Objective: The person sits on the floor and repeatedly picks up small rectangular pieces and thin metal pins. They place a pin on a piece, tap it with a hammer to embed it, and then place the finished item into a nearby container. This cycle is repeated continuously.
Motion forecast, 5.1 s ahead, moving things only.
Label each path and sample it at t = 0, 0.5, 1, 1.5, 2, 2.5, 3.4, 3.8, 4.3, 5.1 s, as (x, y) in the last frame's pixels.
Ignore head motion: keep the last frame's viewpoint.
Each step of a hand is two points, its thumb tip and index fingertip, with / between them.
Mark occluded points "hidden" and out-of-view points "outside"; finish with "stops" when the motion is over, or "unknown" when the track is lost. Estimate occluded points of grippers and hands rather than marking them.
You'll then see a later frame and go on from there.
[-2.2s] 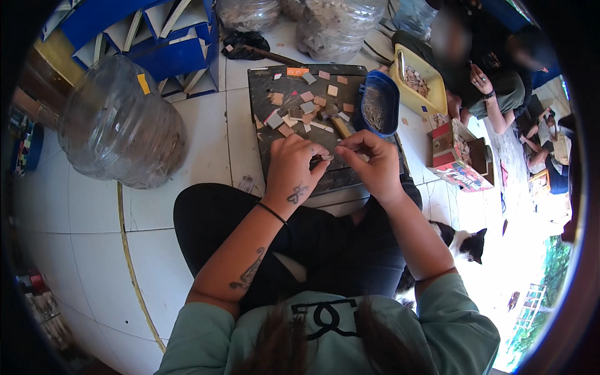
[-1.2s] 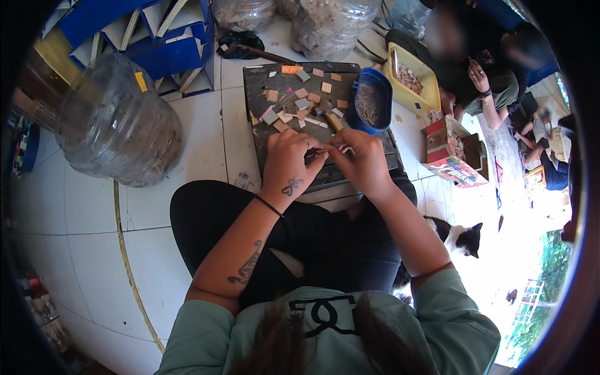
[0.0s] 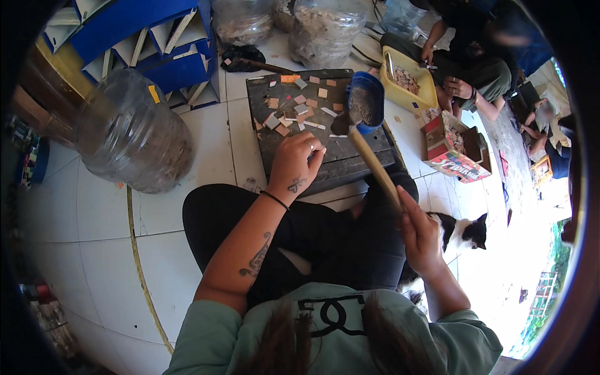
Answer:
wooden-handled hammer: (373, 164) (370, 164) (380, 155) (380, 153) (368, 170) (367, 171) (347, 150) stops
left hand: (321, 150)/(318, 153) (322, 150)/(319, 152) (322, 150)/(319, 152) (324, 150)/(320, 152) (326, 151)/(320, 152) (325, 151)/(320, 153) (330, 172)/(333, 165) (355, 200)/(362, 185) (321, 244)/(320, 237) (331, 241)/(330, 236)
right hand: (403, 217)/(397, 187) (402, 215)/(396, 185) (406, 211)/(401, 180) (401, 206)/(401, 174) (395, 218)/(394, 186) (394, 219)/(393, 188) (353, 183)/(365, 158) (385, 182)/(371, 171) unknown

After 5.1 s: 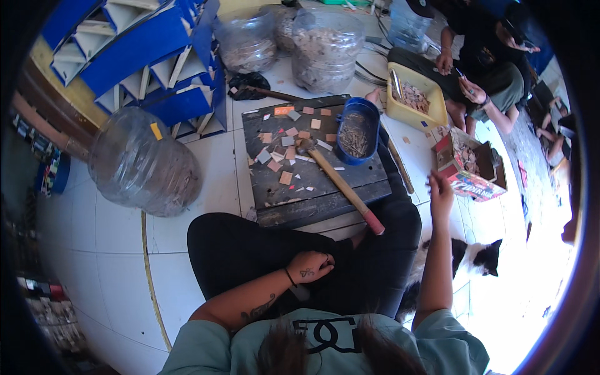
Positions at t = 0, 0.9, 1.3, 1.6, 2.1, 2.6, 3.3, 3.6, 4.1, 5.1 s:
small rectangular piece: hidden hidden hidden (262, 139) (265, 118) (315, 183) (311, 181) (315, 185) (315, 183) (312, 178)
thin metal pin: hidden hidden hidden (366, 137) (371, 131) (323, 176) (332, 174) (324, 175) (316, 179) (315, 176)
left hand: (332, 268)/(331, 264) (328, 293)/(336, 283) (248, 134)/(246, 127) (262, 143)/(263, 131) (274, 138)/(269, 135) (314, 188)/(310, 183) (310, 185)/(310, 179) (313, 188)/(311, 185) (314, 187)/(310, 183) (314, 183)/(312, 178)
right hand: (427, 181)/(429, 174) (375, 122)/(373, 121) (365, 144)/(370, 142) (366, 136)/(368, 133) (375, 126)/(372, 121) (325, 173)/(330, 170) (335, 172)/(340, 168) (327, 176)/(332, 174) (319, 179)/(324, 175) (318, 179)/(321, 175)

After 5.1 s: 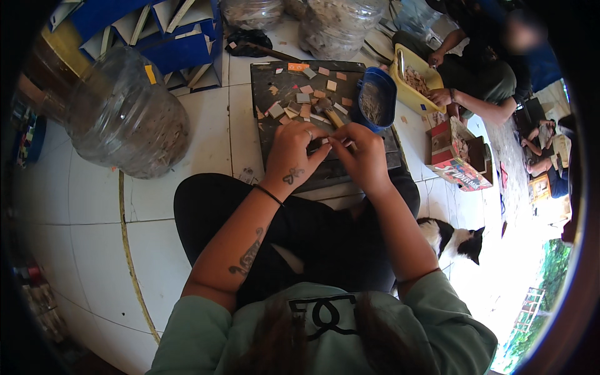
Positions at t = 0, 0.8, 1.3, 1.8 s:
small rectangular piece: (324, 141) (329, 152) stops
thin metal pin: (329, 139) (342, 142) (335, 147) (334, 147)
right hand: (332, 142)/(337, 138) (345, 145)/(349, 142) (338, 146)/(342, 142) (337, 146)/(341, 142)

